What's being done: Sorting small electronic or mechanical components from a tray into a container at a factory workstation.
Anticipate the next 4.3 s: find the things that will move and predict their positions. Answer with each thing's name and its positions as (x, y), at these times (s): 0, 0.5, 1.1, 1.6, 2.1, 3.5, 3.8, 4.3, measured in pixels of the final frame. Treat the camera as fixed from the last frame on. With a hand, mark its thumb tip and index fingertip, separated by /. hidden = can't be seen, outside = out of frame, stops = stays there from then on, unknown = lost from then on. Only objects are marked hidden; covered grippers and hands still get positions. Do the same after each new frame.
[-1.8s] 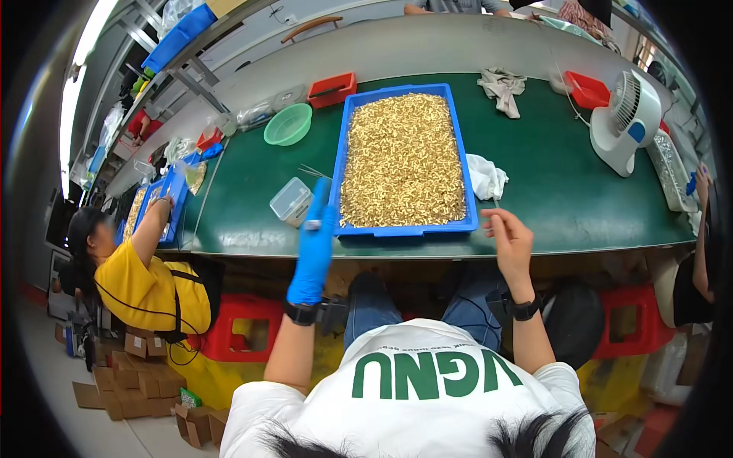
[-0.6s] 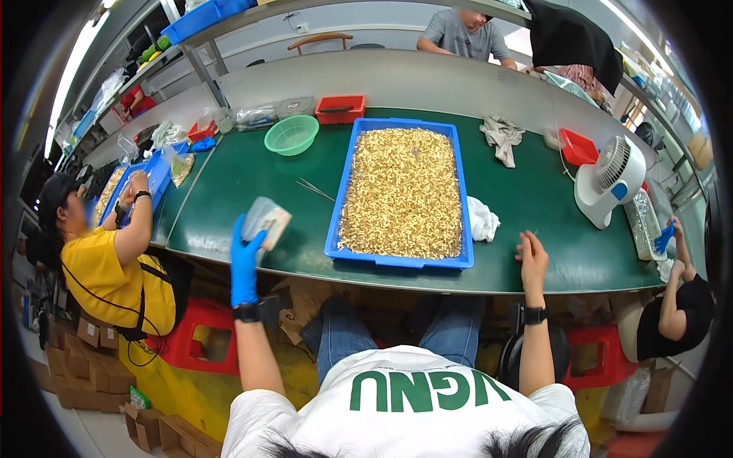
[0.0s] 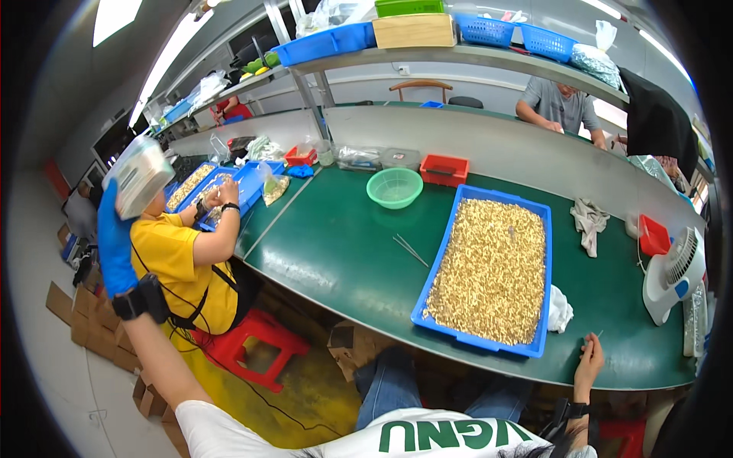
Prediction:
clear plastic box: (140, 175) (252, 50) hidden hidden hidden hidden hidden hidden
green plastic mesh basket: (394, 188) (394, 188) (394, 188) (394, 188) (399, 194) (503, 229) stops
thin metal pin: (599, 335) (598, 340) (596, 346) (600, 350) (599, 341) (569, 325) (567, 321) (575, 317)
left hand: (113, 185)/(126, 175) (246, 50)/(234, 46) (280, 41)/(278, 32) (347, 142)/(349, 129) (385, 218)/(383, 213) (482, 296)/(480, 290) (477, 292)/(477, 285) (481, 297)/(485, 290)
right hand: (591, 343)/(591, 334) (586, 358)/(586, 350) (588, 355)/(590, 346) (592, 359)/(591, 352) (593, 351)/(592, 343) (573, 332)/(574, 328) (573, 327)/(575, 324) (576, 327)/(575, 325)

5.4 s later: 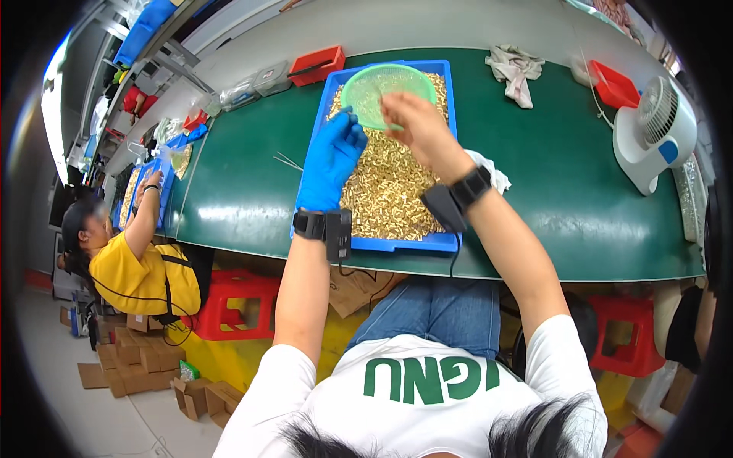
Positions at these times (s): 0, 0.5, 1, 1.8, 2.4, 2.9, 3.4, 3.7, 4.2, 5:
thin metal pin: hidden (377, 178) (382, 185) (384, 178) (389, 159) (385, 172) (386, 174) (388, 177) (384, 179) (382, 177)
left hand: (337, 117)/(343, 108) (352, 179)/(355, 171) (360, 188)/(363, 181) (365, 183)/(366, 176) (363, 175)/(361, 165) (367, 184)/(366, 175) (368, 185)/(369, 176) (374, 185)/(373, 177) (369, 176)/(364, 168) (364, 184)/(365, 177)
right hand: (390, 101)/(384, 105) (395, 178)/(396, 178) (397, 186)/(399, 184) (397, 176)/(400, 177) (401, 162)/(402, 164) (399, 174)/(403, 176) (400, 174)/(404, 175) (400, 176)/(404, 178) stops

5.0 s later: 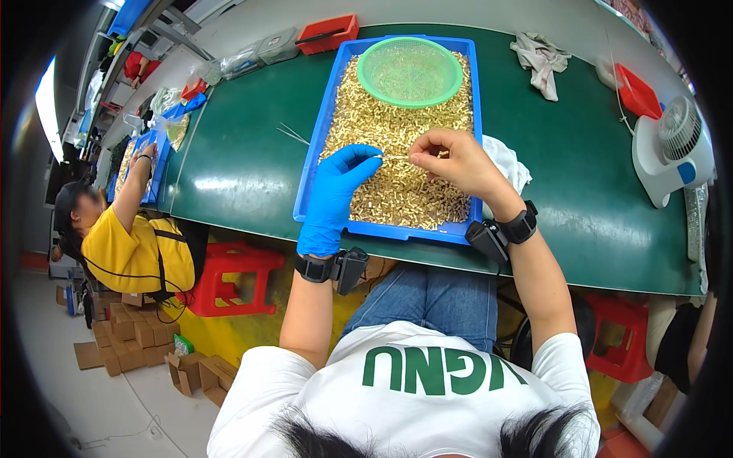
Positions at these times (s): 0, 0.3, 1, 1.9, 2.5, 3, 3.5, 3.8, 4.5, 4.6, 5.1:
thin metal pin: (397, 157) (398, 159) (401, 143) (441, 97) (431, 83) (403, 143) (404, 143) (415, 143) (408, 139) (408, 140) (404, 147)
left hand: (378, 163)/(378, 155) (379, 164)/(379, 156) (364, 166)/(358, 149) (400, 101)/(407, 99) (369, 146)/(367, 136) (376, 149)/(381, 145) (380, 146)/(383, 140) (403, 140)/(404, 132) (385, 124)/(394, 119) (385, 125)/(395, 118) (394, 140)/(398, 118)
right hand: (414, 160)/(417, 161) (415, 161)/(418, 161) (415, 150)/(412, 146) (450, 108)/(450, 99) (452, 105)/(440, 95) (421, 146)/(420, 141) (425, 146)/(424, 142) (426, 147)/(425, 141) (426, 141)/(423, 136) (425, 141)/(422, 138) (424, 152)/(423, 147)

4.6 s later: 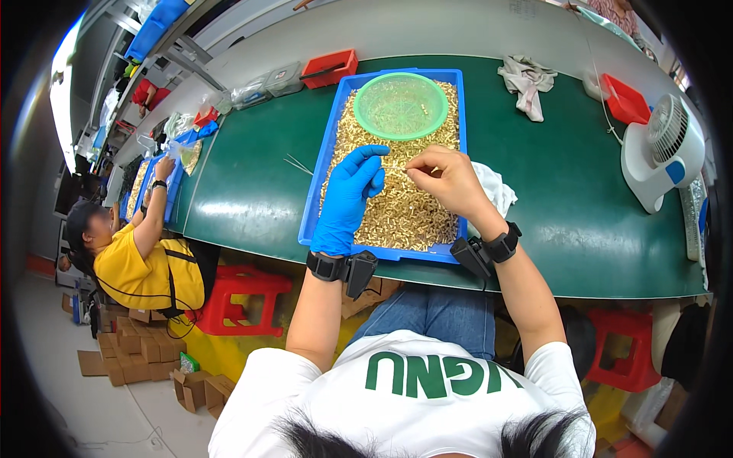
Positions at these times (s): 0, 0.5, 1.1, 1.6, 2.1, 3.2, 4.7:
green plastic mesh basket: (401, 105) (401, 105) (401, 105) (401, 105) (387, 156) (379, 162) (362, 137)
blue tray of brass parts: (391, 164) (391, 164) (391, 164) (385, 169) (363, 189) (370, 181) (415, 191)
thin metal pin: (397, 171) (395, 177) (440, 113) (523, 104) (509, 146) (487, 169) (434, 148)
left hand: (377, 158)/(385, 151) (385, 171)/(388, 151) (439, 210)/(434, 198) (461, 256)/(446, 254) (284, 279)/(280, 269) (270, 225)/(272, 220) (326, 135)/(323, 125)
right hand: (413, 171)/(411, 168) (412, 181)/(411, 176) (453, 124)/(444, 119) (525, 123)/(515, 115) (514, 161)/(506, 159) (487, 188)/(479, 186) (467, 148)/(457, 147)

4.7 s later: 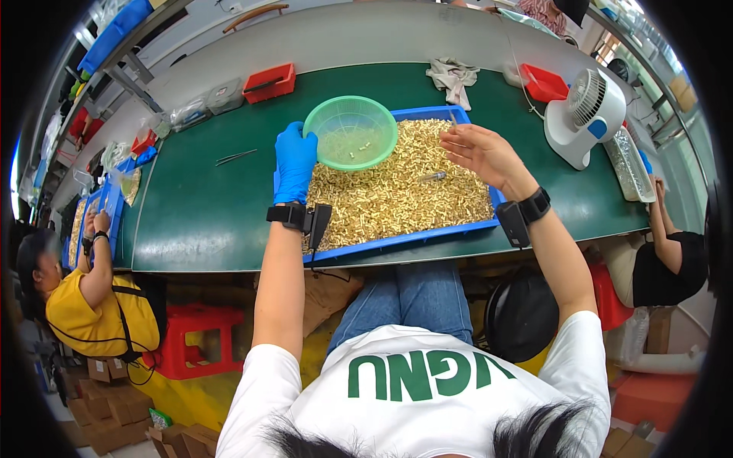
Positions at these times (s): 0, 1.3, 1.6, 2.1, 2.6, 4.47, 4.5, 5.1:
green plastic mesh basket: (350, 133) (374, 123) (380, 117) stops
thin metal pin: (436, 129) (410, 113) (395, 137) (387, 130) (387, 131) (395, 127) stops
left hand: (315, 131)/(309, 124) (341, 124)/(343, 121) (354, 147)/(357, 143) (358, 133)/(361, 128) (368, 133)/(371, 129) (379, 127)/(380, 121) (379, 126)/(380, 121) (383, 129)/(385, 124)
right hand: (466, 126)/(455, 127) (420, 121)/(413, 128) (410, 141)/(404, 148) (408, 128)/(400, 132) (404, 134)/(402, 132) (409, 129)/(411, 130) stops

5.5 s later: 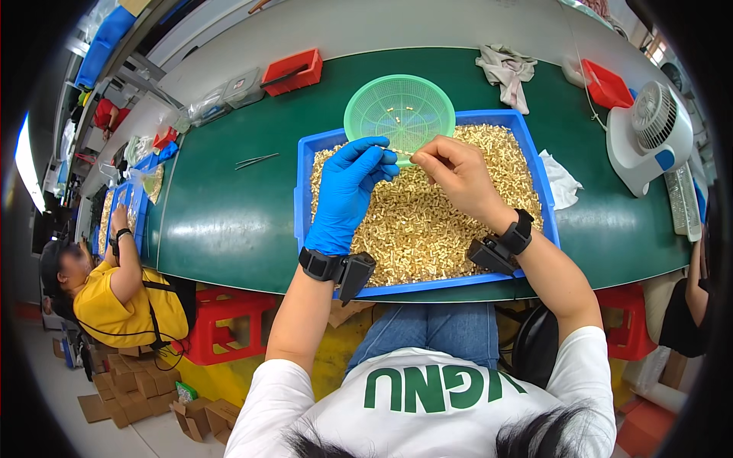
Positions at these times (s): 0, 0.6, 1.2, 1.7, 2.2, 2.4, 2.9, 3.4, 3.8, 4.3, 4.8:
thin metal pin: (401, 152) (402, 157) (407, 146) (432, 138) (410, 159) stops
left hand: (368, 148)/(378, 140) (386, 158)/(391, 146) (377, 152)/(379, 142) (381, 154)/(383, 144) (392, 163)/(391, 139) (395, 164)/(392, 137) (395, 166)/(393, 140) (391, 163)/(388, 138) (391, 157)/(390, 138) (382, 152)/(386, 144) (384, 157)/(389, 151)
right hand: (421, 158)/(422, 162) (418, 160)/(419, 160) (426, 152)/(427, 152) (449, 134)/(450, 128) (432, 154)/(425, 148) (431, 158)/(426, 151) (434, 158)/(432, 152) (430, 164)/(427, 159) (425, 165)/(420, 159) (427, 164)/(424, 158) (428, 164)/(426, 157)

